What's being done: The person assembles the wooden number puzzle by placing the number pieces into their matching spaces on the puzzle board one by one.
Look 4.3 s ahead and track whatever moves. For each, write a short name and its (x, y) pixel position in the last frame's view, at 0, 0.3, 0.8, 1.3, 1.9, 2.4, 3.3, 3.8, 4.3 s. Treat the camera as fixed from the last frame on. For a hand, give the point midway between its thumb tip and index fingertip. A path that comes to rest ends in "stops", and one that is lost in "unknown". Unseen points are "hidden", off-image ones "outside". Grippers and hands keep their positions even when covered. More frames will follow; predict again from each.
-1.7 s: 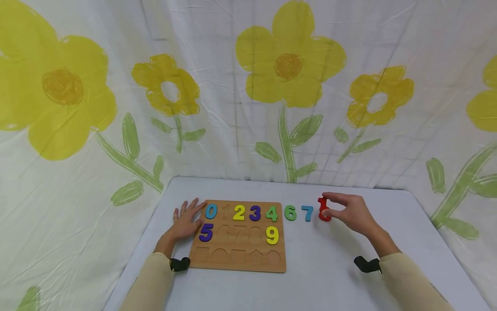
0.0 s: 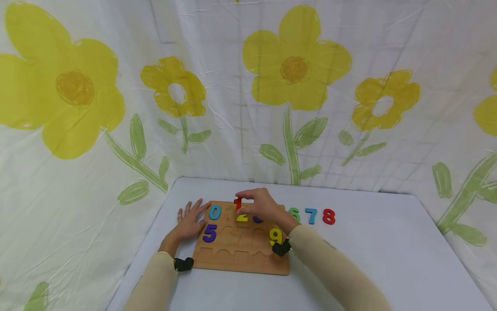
red number 1 piece: (238, 205) (233, 209) (230, 211) stops
right hand: (233, 204) (227, 208) (223, 211) (223, 213) (228, 209) (251, 203) (299, 212) (326, 216) (336, 217)

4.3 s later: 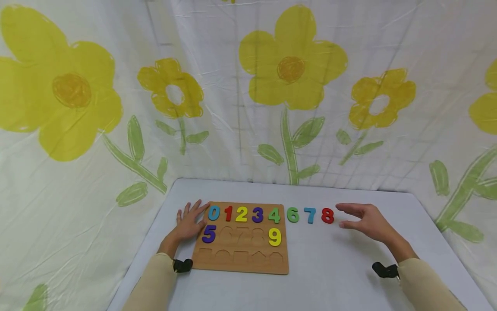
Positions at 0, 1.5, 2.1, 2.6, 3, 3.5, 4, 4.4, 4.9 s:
red number 8 piece: (328, 216) (328, 215) (324, 215) (308, 215) (289, 215) (272, 222) (263, 228) (259, 234) (257, 236)
right hand: (335, 216) (325, 214) (322, 215) (305, 215) (285, 215) (268, 222) (258, 229) (253, 235) (251, 237)

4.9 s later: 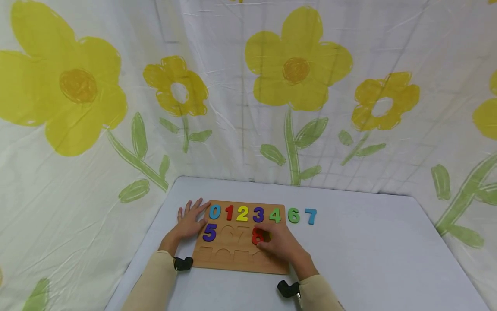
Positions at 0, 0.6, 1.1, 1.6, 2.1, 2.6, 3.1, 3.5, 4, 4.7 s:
right hand: (251, 236) (260, 231) (280, 223) (305, 218) (321, 217) (317, 216) (311, 216) stops

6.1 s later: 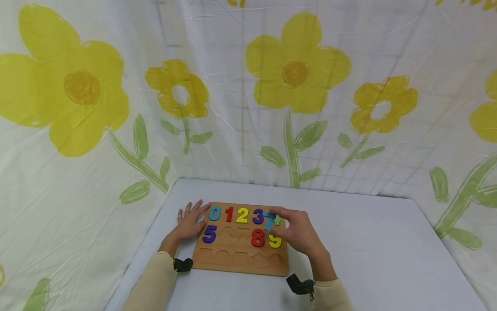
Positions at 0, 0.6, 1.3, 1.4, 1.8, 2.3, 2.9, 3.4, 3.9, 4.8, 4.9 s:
blue number 7 piece: (269, 221) (252, 229) (244, 234) stops
right hand: (264, 221) (246, 230) (237, 236) (237, 236) (235, 237) (240, 231) (263, 220) (288, 215) (296, 215) (290, 217) (289, 216)

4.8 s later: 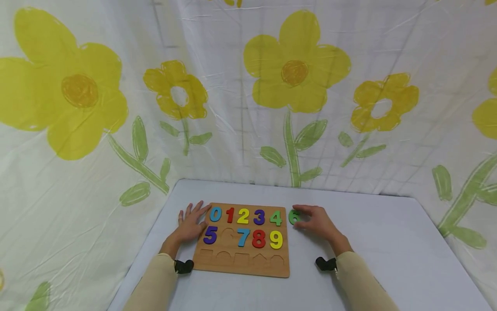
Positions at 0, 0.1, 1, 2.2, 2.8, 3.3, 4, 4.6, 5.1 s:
green number 6 piece: (294, 217) (294, 217) (299, 217) (264, 222) (243, 228) (231, 233) (226, 236) stops
right hand: (291, 217) (290, 217) (296, 215) (259, 222) (237, 229) (225, 233) (219, 237) (219, 237) (226, 233)

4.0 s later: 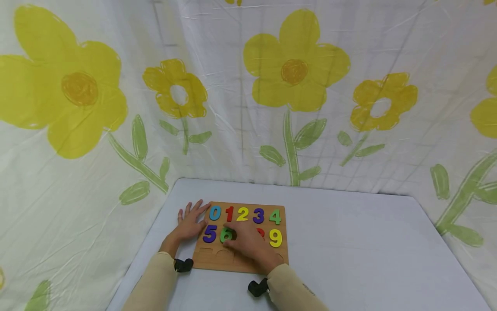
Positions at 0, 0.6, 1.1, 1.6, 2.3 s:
right hand: (219, 235) (219, 236) (226, 231) (269, 220) (316, 212)

